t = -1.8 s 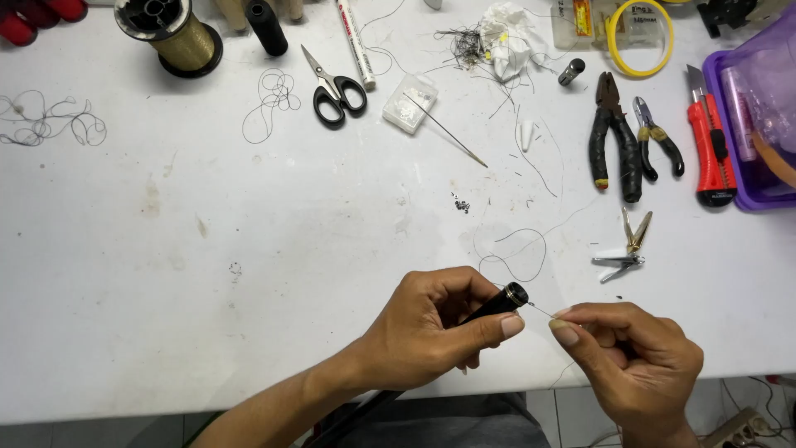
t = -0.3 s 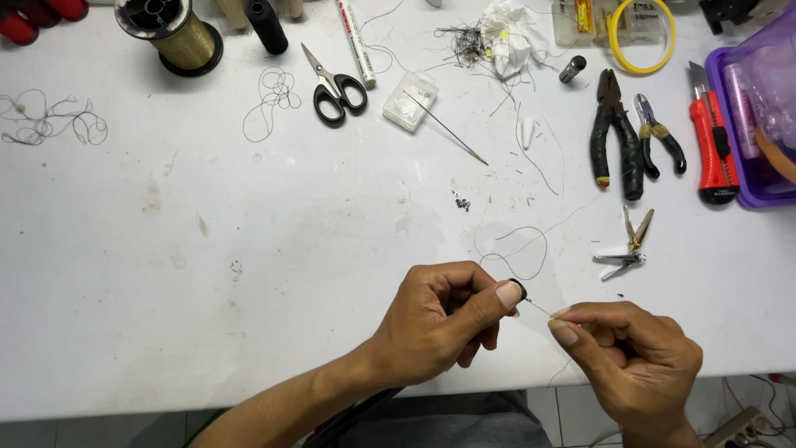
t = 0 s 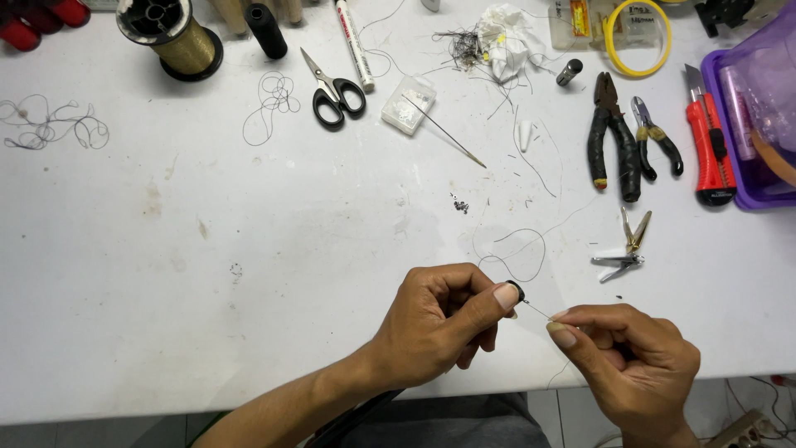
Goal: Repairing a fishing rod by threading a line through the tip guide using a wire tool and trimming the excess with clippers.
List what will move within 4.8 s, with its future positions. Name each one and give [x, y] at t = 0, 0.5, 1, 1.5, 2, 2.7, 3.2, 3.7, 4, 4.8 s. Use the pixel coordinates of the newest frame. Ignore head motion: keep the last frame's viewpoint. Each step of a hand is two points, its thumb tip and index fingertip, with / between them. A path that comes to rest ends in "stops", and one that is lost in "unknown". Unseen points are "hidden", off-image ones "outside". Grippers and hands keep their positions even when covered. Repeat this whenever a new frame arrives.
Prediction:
thin dark line tied to the rod: [547, 317] [548, 318] [549, 321] [558, 331] [575, 307] [535, 325] [538, 322] [540, 320] [544, 323] [548, 324]
left hand: [513, 292]/[504, 322] [514, 293]/[506, 321] [515, 292]/[504, 324] [514, 290]/[495, 323] [515, 291]/[496, 323] [512, 290]/[502, 322] [504, 282]/[502, 324] [501, 283]/[510, 326] [521, 333]/[487, 312] [520, 326]/[497, 325]
right hand: [558, 327]/[562, 318] [559, 327]/[563, 318] [568, 333]/[564, 320] [575, 341]/[576, 331] [590, 311]/[597, 305] [546, 338]/[542, 335] [552, 335]/[551, 327] [554, 332]/[553, 325] [556, 333]/[555, 325] [563, 334]/[564, 324]

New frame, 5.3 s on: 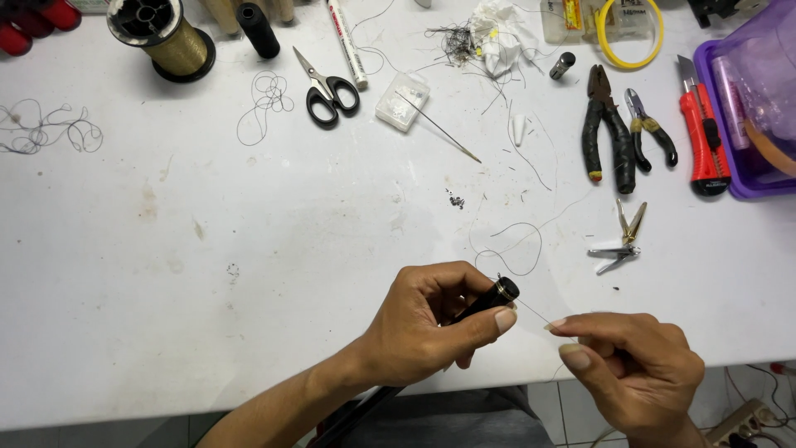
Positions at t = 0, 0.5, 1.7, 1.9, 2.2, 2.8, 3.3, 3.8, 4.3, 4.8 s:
thin dark line tied to the rod: [546, 322] [551, 323] [553, 323] [557, 332] [554, 325] [553, 323] [555, 324] [557, 324] [556, 328] [563, 333]
left hand: [511, 315]/[501, 318] [513, 323]/[484, 306] [516, 340]/[494, 303] [514, 329]/[482, 300] [513, 328]/[485, 311] [505, 314]/[496, 321] [511, 332]/[487, 312] [507, 319]/[500, 325] [517, 346]/[501, 313] [509, 328]/[488, 319]
right hand: [564, 345]/[562, 321] [563, 333]/[569, 321] [558, 335]/[568, 319] [567, 346]/[578, 330] [562, 338]/[571, 322] [561, 332]/[569, 319] [562, 334]/[572, 320] [564, 333]/[575, 319] [567, 349]/[571, 327] [576, 343]/[584, 330]

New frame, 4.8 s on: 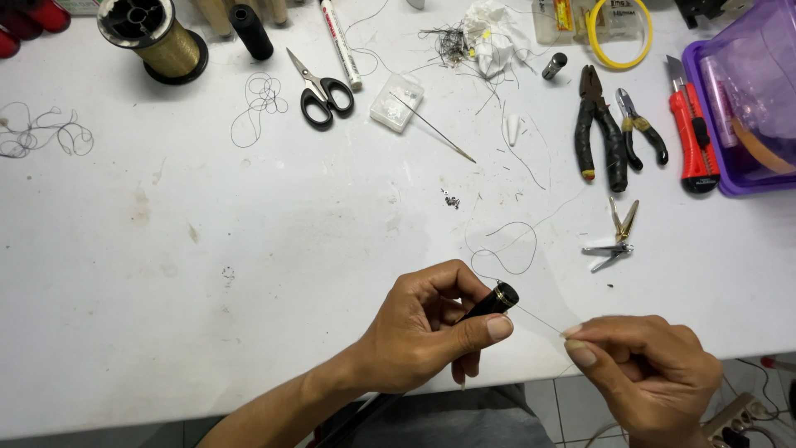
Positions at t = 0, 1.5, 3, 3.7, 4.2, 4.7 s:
black fishing rod: [489, 306] [493, 308] [494, 314] [492, 318] [498, 315] [493, 322]
thin dark line tied to the rod: [560, 332] [559, 329] [560, 331] [557, 333] [550, 328] [542, 324]
left hand: [506, 328]/[486, 319] [503, 323]/[506, 329] [511, 333]/[502, 326] [516, 344]/[510, 314] [510, 329]/[522, 325] [533, 335]/[527, 328]
right hand: [573, 341]/[580, 328] [568, 336]/[578, 323] [570, 340]/[580, 326] [569, 341]/[580, 327] [556, 343]/[567, 322] [551, 333]/[556, 318]

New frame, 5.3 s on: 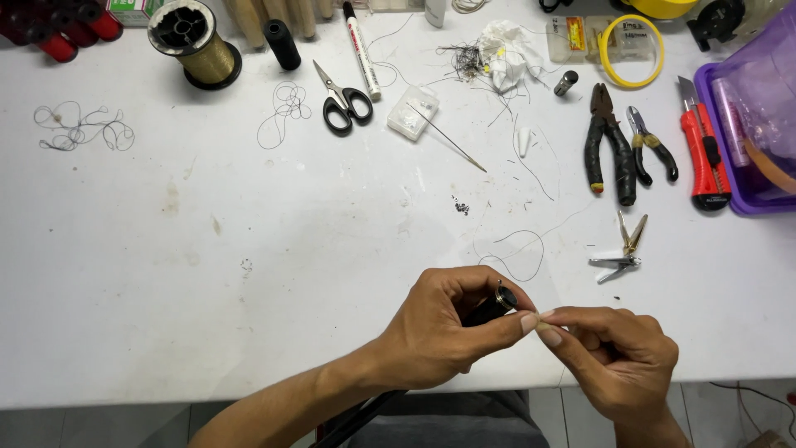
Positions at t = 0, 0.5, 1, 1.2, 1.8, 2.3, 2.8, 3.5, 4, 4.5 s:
black fishing rod: [489, 310] [480, 299] [474, 294] stops
thin dark line tied to the rod: [539, 319] [528, 308] [519, 316] [515, 313] [516, 314] [514, 315] [516, 318] [523, 322] [524, 323] [514, 323]
thin metal wire tool: [445, 137] [445, 137] [445, 137] [440, 131] [450, 124] [447, 125] [536, 192] [568, 324] [575, 333] [601, 257]
left hand: [536, 316]/[532, 322] [521, 299]/[517, 310] [513, 294]/[508, 305] [511, 294]/[507, 302] [513, 293]/[509, 304] stops
right hand: [543, 329]/[549, 317] [538, 319]/[540, 310] [458, 149]/[470, 139] [444, 139]/[457, 140] [455, 128]/[464, 134] [451, 129]/[458, 132] [547, 203]/[556, 203] [570, 324]/[583, 320] [579, 340]/[590, 328] [613, 264]/[623, 263]

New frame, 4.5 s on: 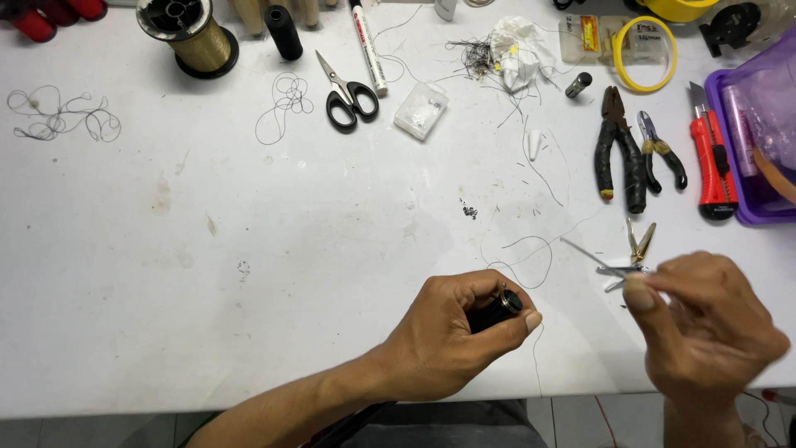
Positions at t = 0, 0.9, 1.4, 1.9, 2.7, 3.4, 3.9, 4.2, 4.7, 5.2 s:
black fishing rod: [491, 312] [493, 313] [493, 315] [491, 315] [490, 312] [492, 313] [495, 318] [497, 321] [495, 322] [498, 332]
thin dark line tied to the rod: [536, 345] [538, 346] [541, 352] [545, 352] [537, 348] [525, 359] [520, 350] [519, 363] [520, 367] [524, 370]
thin metal wire tool: [626, 276] [453, 138] [456, 139] [456, 139] [471, 139] [487, 150] [473, 145] [466, 135] [464, 135] [604, 233]
left hand: [536, 318]/[529, 331] [536, 319]/[528, 328] [541, 320]/[533, 332] [539, 321]/[530, 330] [534, 316]/[527, 328] [539, 320]/[533, 306] [499, 337]/[501, 289] [499, 336]/[496, 294] [501, 340]/[493, 297] [512, 347]/[495, 303]
right hand: [632, 280]/[642, 280] [449, 143]/[462, 139] [543, 206]/[549, 195] [510, 178]/[517, 163] [471, 145]/[480, 152] [486, 159]/[497, 166] [473, 147]/[481, 155] [468, 137]/[475, 144] [465, 136]/[475, 144] [602, 234]/[610, 238]

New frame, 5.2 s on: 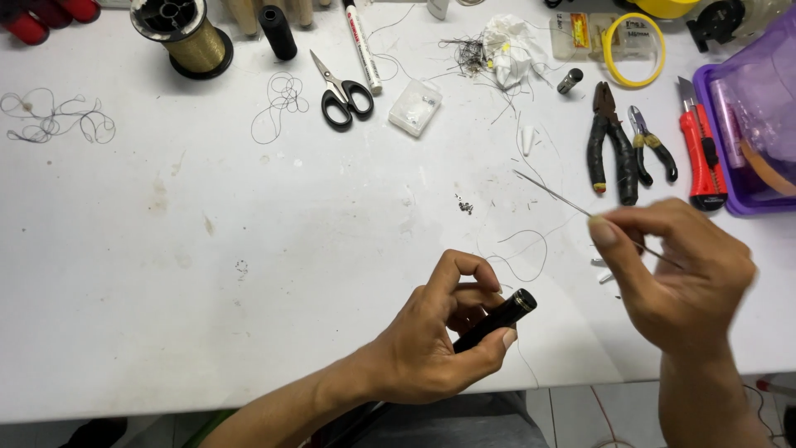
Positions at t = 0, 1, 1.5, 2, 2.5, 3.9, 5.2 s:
black fishing rod: [496, 321] [497, 320] [496, 320] [495, 320] [495, 317] [505, 299] [488, 293]
thin dark line tied to the rod: [522, 357] [526, 359] [526, 359] [526, 359] [527, 358] [529, 344] [541, 329]
thin metal wire tool: [597, 220] [609, 366] [612, 363] [606, 360] [609, 361] [462, 134] [470, 123]
left hand: [510, 335]/[493, 293] [516, 336]/[484, 299] [515, 335]/[484, 296] [518, 334]/[484, 296] [517, 333]/[482, 296] [512, 310]/[490, 286] [509, 307]/[488, 297]
right hand: [596, 223]/[604, 227] [608, 378]/[621, 365] [614, 375]/[627, 355] [602, 362]/[619, 358] [609, 364]/[625, 356] [464, 146]/[473, 149] [720, 315]/[693, 280]

